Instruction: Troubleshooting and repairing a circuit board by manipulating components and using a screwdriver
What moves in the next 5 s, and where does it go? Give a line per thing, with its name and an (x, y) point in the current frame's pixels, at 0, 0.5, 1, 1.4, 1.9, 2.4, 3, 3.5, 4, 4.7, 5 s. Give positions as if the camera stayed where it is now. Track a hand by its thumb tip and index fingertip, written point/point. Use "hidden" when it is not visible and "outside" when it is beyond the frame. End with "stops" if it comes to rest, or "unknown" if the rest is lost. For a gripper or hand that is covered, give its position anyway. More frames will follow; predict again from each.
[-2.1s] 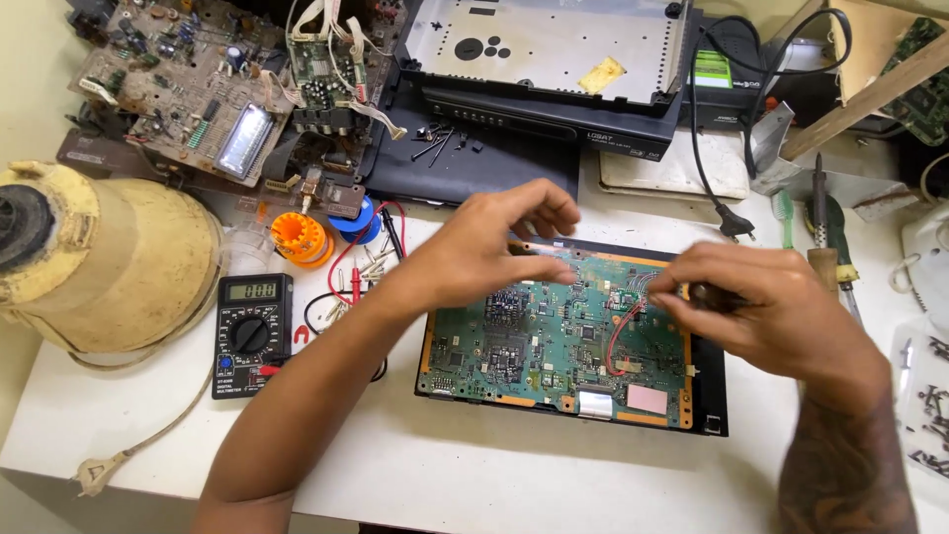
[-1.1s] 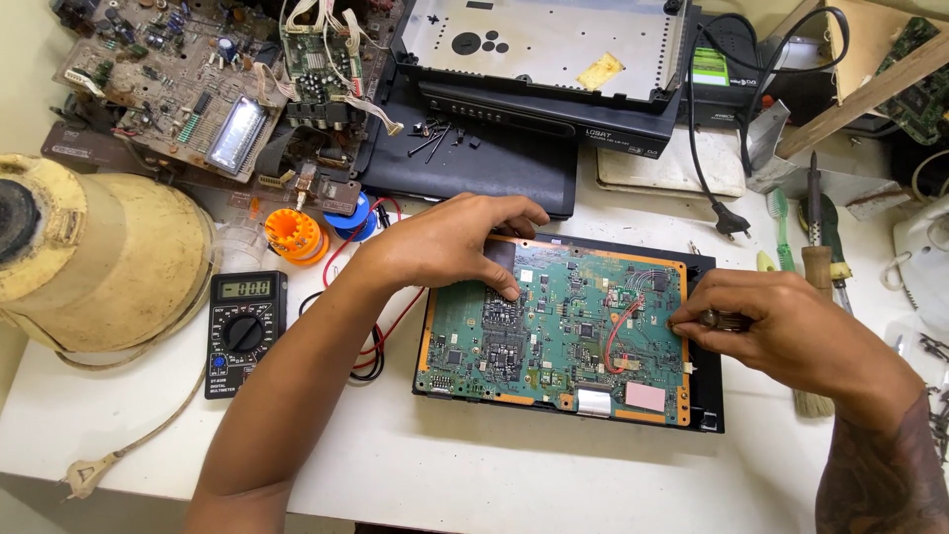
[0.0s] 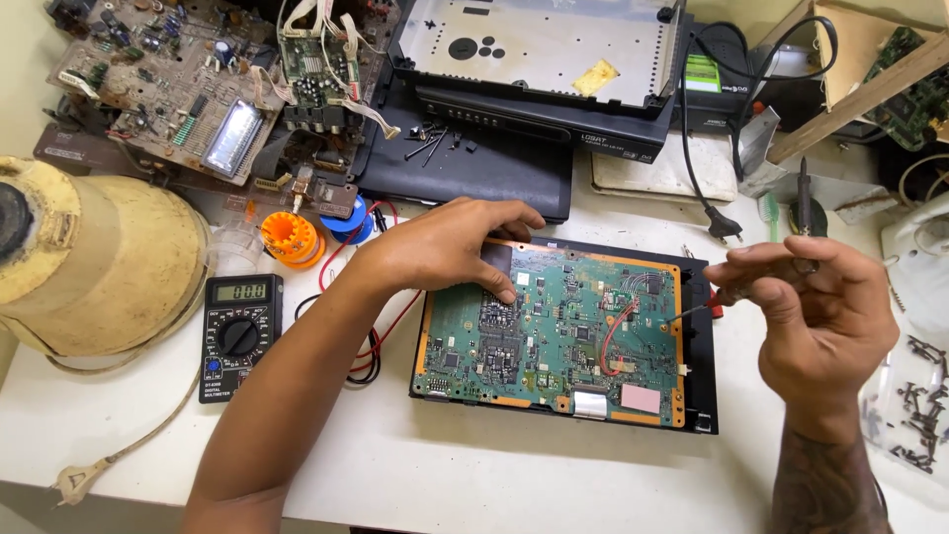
screwdriver with translucent handle: (738, 291) (743, 302) (740, 300) (740, 303) (725, 311) (730, 300) stops
left hand: (509, 307)/(542, 228) (585, 400)/(628, 324) (577, 396)/(625, 308) stops
right hand: (768, 280)/(795, 251) (793, 280)/(819, 258) (777, 287)/(804, 263) (769, 292)/(803, 267) (745, 343)/(774, 276) (777, 291)/(789, 261) (757, 319)/(789, 269) (792, 293)/(795, 252) (744, 306)/(788, 277) (754, 312)/(797, 272) (787, 299)/(784, 267)

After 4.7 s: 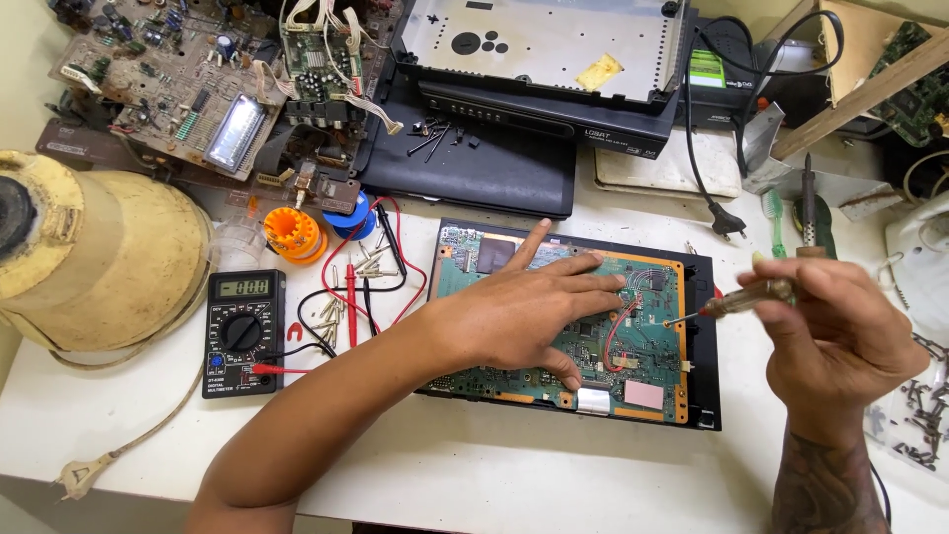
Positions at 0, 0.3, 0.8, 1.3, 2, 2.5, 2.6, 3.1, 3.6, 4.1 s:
screwdriver with translucent handle: (733, 301) (735, 300) (731, 301) (735, 300) (740, 299) (737, 298) (740, 297) (741, 294) (753, 293) (765, 258)
small dark screw: hidden hidden hidden hidden hidden hidden hidden hidden (535, 222) (628, 292)
left hand: (578, 393)/(624, 300) (577, 393)/(625, 301) (578, 393)/(625, 301) (577, 394)/(628, 298) (419, 138)/(438, 106) (452, 148)/(454, 137) (455, 144)/(452, 137) (452, 143)/(447, 139) (530, 230)/(531, 227) (616, 289)/(630, 291)
right hand: (760, 309)/(804, 268) (793, 296)/(791, 263) (754, 303)/(784, 277) (765, 296)/(789, 278) (764, 298)/(795, 277) (762, 296)/(798, 271) (766, 300)/(799, 272) (760, 300)/(801, 271) (785, 287)/(831, 258) (794, 246)/(839, 205)

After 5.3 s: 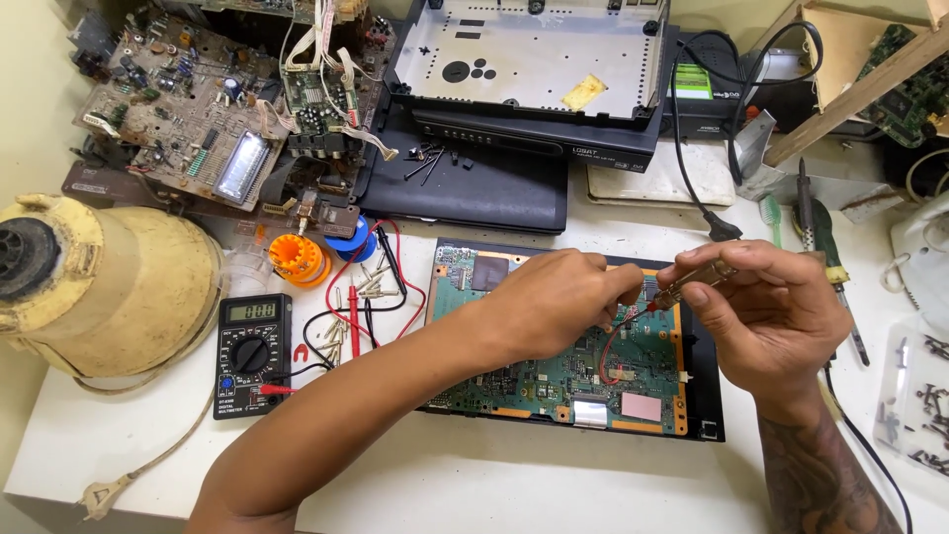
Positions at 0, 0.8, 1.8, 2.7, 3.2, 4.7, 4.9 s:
screwdriver with translucent handle: (676, 291) (693, 290) (686, 296) (708, 335) (799, 312) (744, 296) (733, 289)
left hand: (602, 312)/(620, 298) (583, 319)/(629, 297) (596, 313)/(637, 291) (626, 311)/(631, 255) (619, 308)/(624, 281) (617, 327)/(653, 300) (620, 324)/(644, 311)
right hand: (691, 294)/(732, 257) (713, 285)/(756, 252) (709, 294)/(755, 261) (645, 308)/(650, 295) (781, 313)/(762, 284) (793, 285)/(786, 272) (765, 283)/(762, 272)

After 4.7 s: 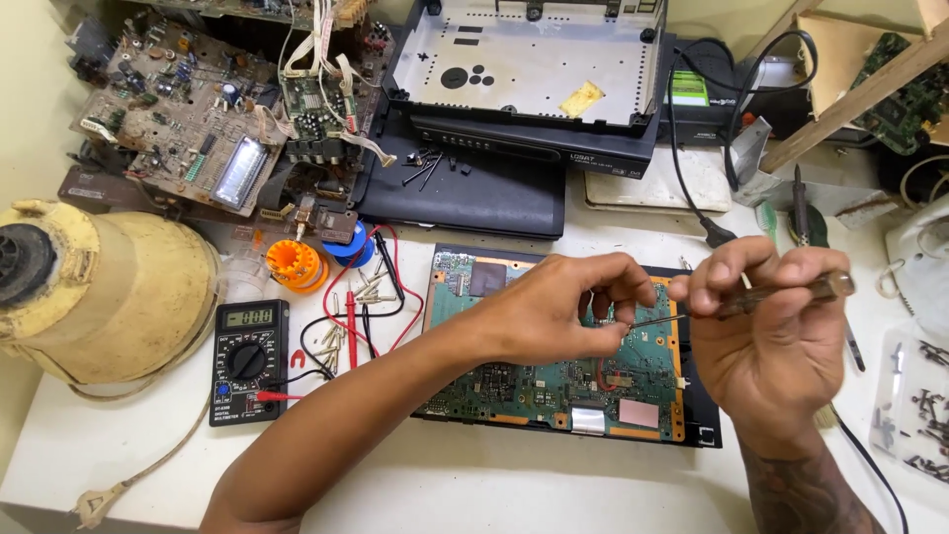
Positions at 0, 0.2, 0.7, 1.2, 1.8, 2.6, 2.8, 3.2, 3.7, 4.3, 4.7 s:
screwdriver with translucent handle: (741, 304) (731, 297) (676, 300) (666, 305) (663, 309) (657, 311) (655, 311) (653, 309) (649, 310) stops
small dark screw: (629, 326) (630, 321) (621, 331) (611, 335) (612, 333) (606, 335) stops
left hand: (615, 333)/(651, 307) (618, 330)/(642, 318) (612, 341)/(630, 316) (600, 330)/(619, 317) (602, 339)/(617, 321) (597, 324)/(613, 307) (602, 393)/(592, 355) (599, 413)/(612, 347) (594, 408)/(610, 349) (593, 406)/(603, 356) (589, 406)/(604, 354)
right hand: (790, 293)/(783, 281) (762, 291)/(759, 280) (673, 311)/(659, 263) (646, 319)/(647, 261) (644, 334)/(638, 270) (641, 334)/(636, 271) (641, 332)/(637, 266) (639, 332)/(655, 272) (647, 328)/(661, 268) (675, 304)/(694, 267) (673, 312)/(680, 283)

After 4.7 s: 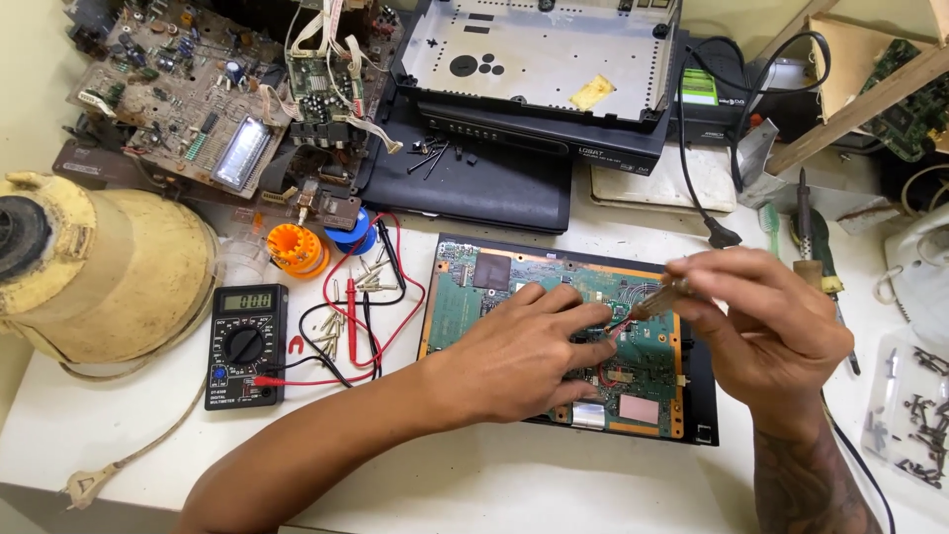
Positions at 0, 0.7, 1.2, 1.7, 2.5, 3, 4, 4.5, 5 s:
screwdriver with translucent handle: (652, 304) (655, 309) (659, 310) (658, 306) (655, 307) (658, 311) (648, 308) (651, 308) (770, 243)
left hand: (590, 399)/(606, 348) (593, 398)/(608, 349) (591, 398)/(606, 347) (590, 398)/(608, 347) (591, 396)/(607, 347) (590, 395)/(608, 346) (589, 396)/(610, 347) (590, 394)/(609, 346) (556, 348)/(584, 272)
right hand: (682, 306)/(690, 278) (673, 310)/(700, 286) (674, 321)/(701, 294) (703, 304)/(694, 281) (687, 306)/(685, 285) (669, 334)/(689, 296) (666, 313)/(672, 282) (661, 313)/(683, 291) (751, 245)/(840, 184)

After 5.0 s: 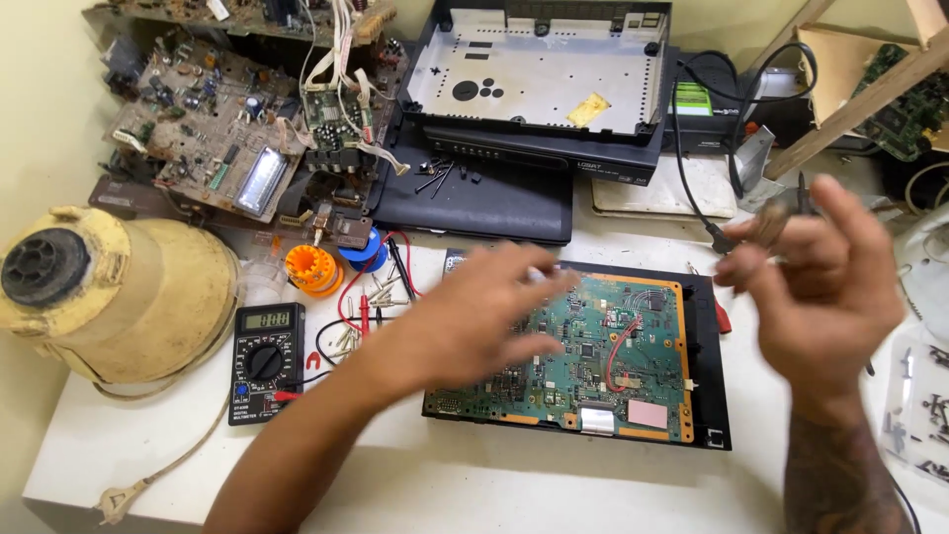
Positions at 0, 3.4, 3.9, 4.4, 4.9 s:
screwdriver with translucent handle: (756, 245) (733, 327) stops
left hand: (558, 354)/(582, 280) (430, 233)/(423, 217) (427, 233)/(421, 218) (424, 231)/(421, 216) (403, 197)/(410, 177)

